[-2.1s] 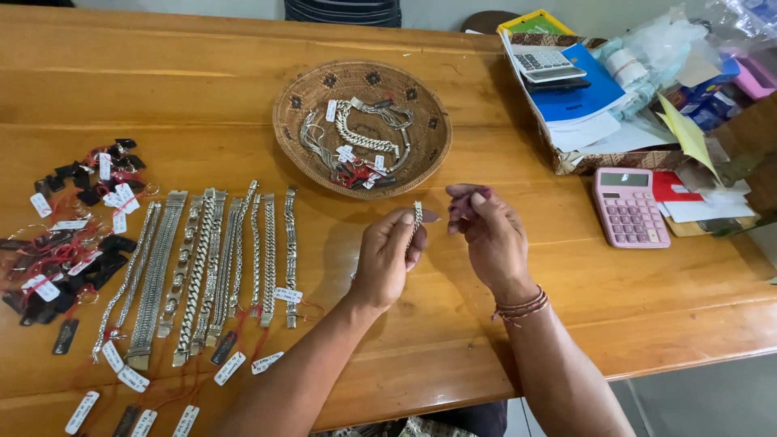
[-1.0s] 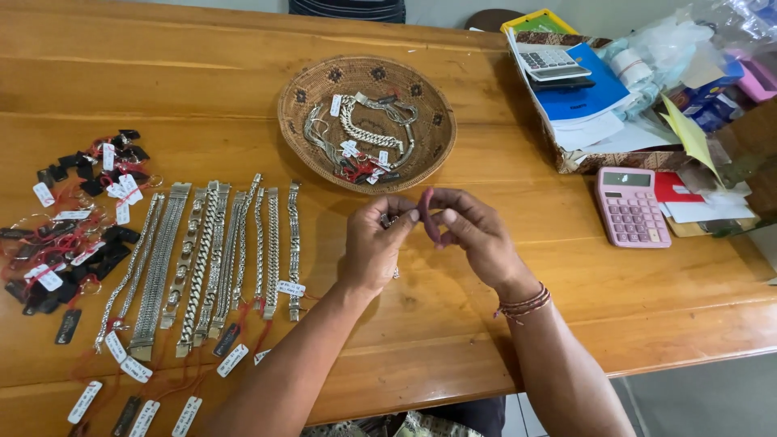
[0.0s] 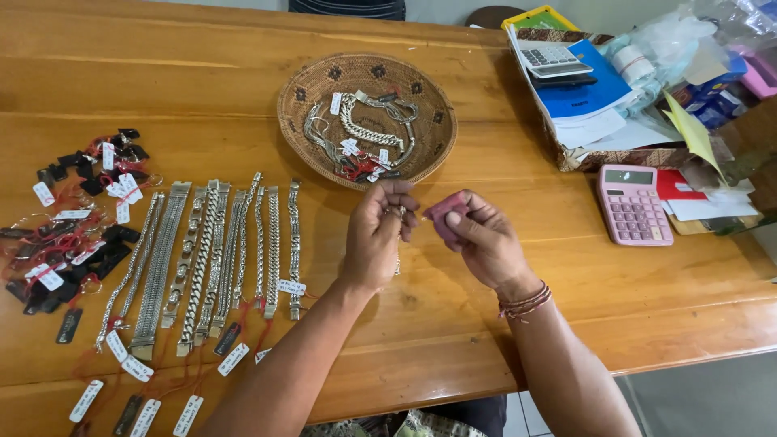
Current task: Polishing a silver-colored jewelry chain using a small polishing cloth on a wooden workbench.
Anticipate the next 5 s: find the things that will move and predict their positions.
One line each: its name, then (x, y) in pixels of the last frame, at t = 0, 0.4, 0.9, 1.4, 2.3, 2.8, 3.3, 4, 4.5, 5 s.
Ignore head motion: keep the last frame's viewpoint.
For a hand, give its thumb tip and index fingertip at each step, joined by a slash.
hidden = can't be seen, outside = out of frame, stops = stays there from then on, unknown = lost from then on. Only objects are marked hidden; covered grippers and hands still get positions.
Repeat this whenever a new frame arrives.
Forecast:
thin silver chain bracelet with tags: (396, 214) (415, 220) (444, 238) (444, 227) (443, 229) (420, 208) (422, 199) (412, 195) (415, 197) (422, 197)
small maroon polishing cloth: (447, 215) (440, 207) (464, 213) (462, 198) (476, 190) (435, 221) (436, 222) (417, 222) (423, 224) (427, 226)
left hand: (397, 215)/(410, 189) (403, 205)/(419, 184) (446, 241)/(453, 222) (439, 244)/(440, 241) (429, 226)/(431, 223) (426, 223)/(432, 210) (431, 242)/(421, 192) (416, 242)/(404, 182) (422, 252)/(411, 181) (431, 260)/(425, 178)
right hand: (447, 213)/(443, 209) (433, 209)/(424, 207) (452, 223)/(446, 213) (452, 206)/(447, 200) (475, 186)/(459, 191) (419, 220)/(423, 225) (421, 216)/(421, 230) (415, 228)/(416, 225) (422, 223)/(424, 237) (418, 221)/(419, 229)

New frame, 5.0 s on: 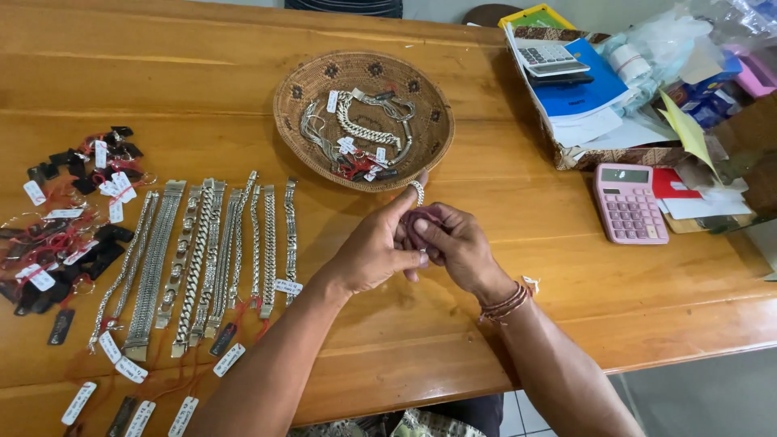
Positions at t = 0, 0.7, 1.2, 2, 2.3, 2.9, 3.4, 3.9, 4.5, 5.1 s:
thin silver chain bracelet with tags: (419, 197) (427, 233) (443, 249) (446, 245) (444, 251) (438, 240) (434, 221) (425, 223) (410, 220) (410, 212)
small maroon polishing cloth: (424, 226) (434, 222) (446, 206) (461, 205) (457, 210) (458, 210) (458, 214) (446, 219) (431, 230) (426, 224)
left hand: (428, 260)/(422, 178) (434, 274)/(430, 191) (436, 284)/(441, 200) (431, 286)/(437, 211) (431, 287)/(437, 214) (422, 288)/(423, 282) (436, 243)/(444, 235) (424, 230)/(437, 231) (424, 242)/(432, 233) (424, 256)/(422, 197)
right hand: (415, 220)/(416, 228) (424, 214)/(425, 225) (438, 199)/(440, 229) (452, 191)/(439, 212) (444, 192)/(436, 212) (447, 189)/(437, 215) (444, 190)/(441, 204) (427, 206)/(424, 213) (418, 225)/(421, 220) (410, 217)/(410, 233)

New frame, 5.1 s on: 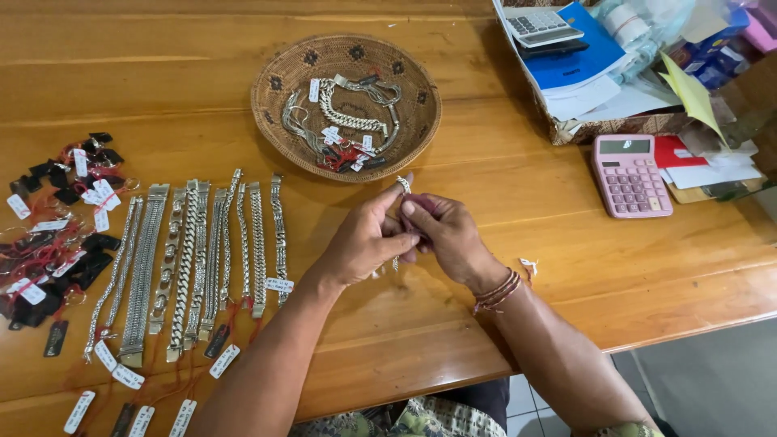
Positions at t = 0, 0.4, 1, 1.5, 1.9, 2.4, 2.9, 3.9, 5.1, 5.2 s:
thin silver chain bracelet with tags: (402, 200) (419, 223) (419, 217) (404, 208) (413, 199) (413, 202) (412, 220) (414, 229) (423, 211) (427, 214)
small maroon polishing cloth: (419, 211) (424, 220) (434, 230) (439, 223) (421, 225) (418, 236) (431, 241) (431, 218) (442, 202) (445, 202)
left hand: (418, 244)/(414, 184) (427, 256)/(424, 184) (425, 223)/(430, 238) (417, 231)/(421, 207) (423, 251)/(427, 190) (422, 262)/(425, 189) (421, 257)/(426, 185) (419, 242)/(422, 228) (417, 217)/(422, 230) (425, 225)/(426, 239)
right hand: (402, 205)/(403, 221) (419, 191)/(418, 215) (416, 183)/(419, 222) (432, 214)/(423, 197) (403, 221)/(407, 232) (402, 219)/(411, 230) (406, 240)/(407, 236) (422, 192)/(422, 213) (432, 181)/(424, 206) (433, 178)/(425, 210)

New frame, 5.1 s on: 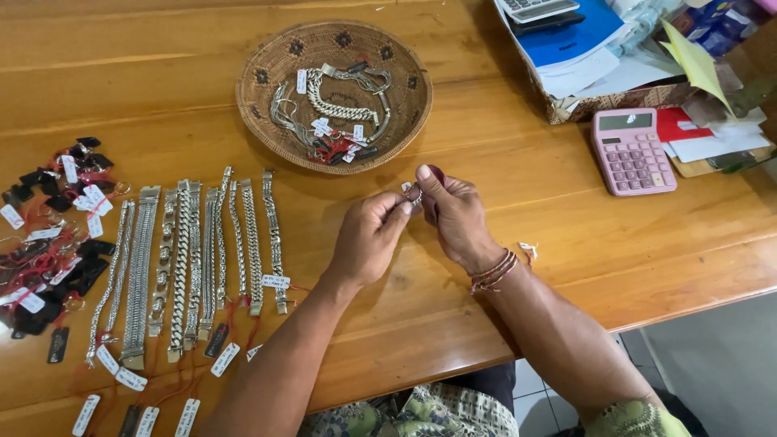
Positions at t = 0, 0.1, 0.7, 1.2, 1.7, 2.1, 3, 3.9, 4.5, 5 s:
thin silver chain bracelet with tags: (413, 199) (417, 202) (415, 216) (417, 196) (399, 204) (401, 200) (400, 201) (419, 212) (420, 216) (419, 206)
left hand: (407, 205)/(412, 218) (415, 213)/(417, 227) (417, 218)/(413, 235) (411, 207)/(417, 218) (397, 205)/(398, 208) (394, 203)/(408, 184) (404, 224)/(407, 175) (409, 229)/(391, 160) (417, 230)/(426, 231) (421, 219)/(431, 220)
right hand: (421, 167)/(414, 194) (422, 165)/(416, 198) (413, 167)/(412, 200) (428, 165)/(423, 181) (412, 180)/(419, 197) (424, 187)/(419, 193) (400, 186)/(405, 208) (422, 163)/(418, 186) (424, 163)/(416, 179) (418, 169)/(416, 198)

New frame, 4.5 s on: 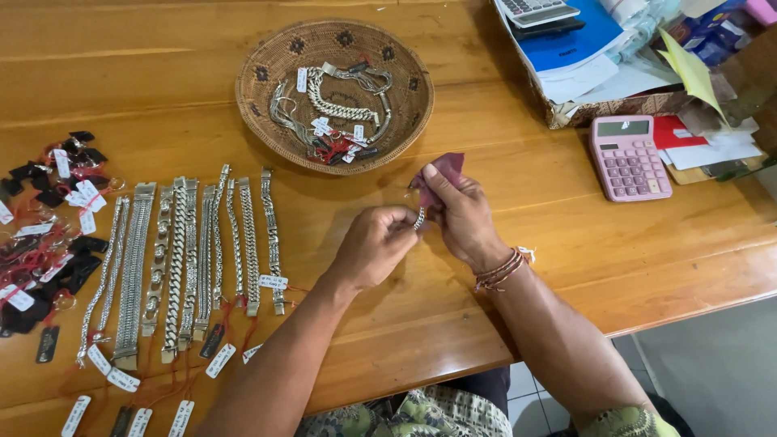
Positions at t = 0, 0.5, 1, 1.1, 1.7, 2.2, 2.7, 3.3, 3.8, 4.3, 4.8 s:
thin silver chain bracelet with tags: (420, 218) (419, 208) (396, 218) (397, 216) (392, 210) (402, 215) (404, 219) (394, 206) (405, 222) (405, 222) (398, 212)
small maroon polishing cloth: (439, 178) (440, 183) (457, 176) (446, 192) (418, 198) (430, 201) (428, 203) (418, 222) (425, 217) (438, 223) (429, 214)
left hand: (416, 232)/(425, 233) (421, 221)/(431, 223) (395, 204)/(407, 220) (393, 206)/(404, 223) (396, 209)/(382, 228) (402, 215)/(388, 237) (409, 216)/(408, 236) (396, 212)/(404, 227) (404, 218)/(389, 238) (405, 226)/(399, 238) (389, 209)/(383, 230)
right hand: (425, 166)/(416, 181) (418, 171)/(416, 200) (439, 183)/(437, 188) (430, 204)/(421, 201) (402, 202)/(413, 218) (410, 211)/(415, 226) (407, 212)/(415, 228) (398, 232)/(398, 207) (408, 220)/(406, 219) (425, 222)/(415, 224) (418, 227)/(403, 211)

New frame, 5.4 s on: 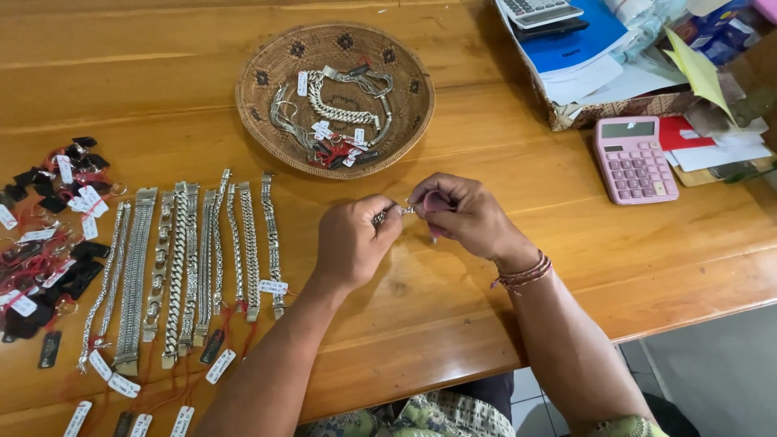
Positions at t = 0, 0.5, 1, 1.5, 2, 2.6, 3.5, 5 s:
thin silver chain bracelet with tags: (398, 212) (396, 214) (403, 208) (400, 209) (402, 203) (403, 210) (380, 212) (385, 230)
small maroon polishing cloth: (435, 209) (425, 218) (434, 207) (429, 210) (449, 187) (425, 203) (406, 211) (408, 229)
left hand: (400, 212)/(394, 223) (391, 209)/(392, 226) (397, 214)/(405, 229) (399, 214)/(408, 226) (394, 212)/(409, 214) (400, 215)/(414, 218) (399, 213)/(409, 223) (389, 226)/(391, 233)
right hand: (421, 211)/(415, 204) (409, 230)/(404, 208) (423, 212)/(423, 219) (404, 217)/(404, 204) (444, 178)/(426, 177) (410, 200)/(412, 209) (403, 211)/(402, 206) (400, 223)/(398, 235)

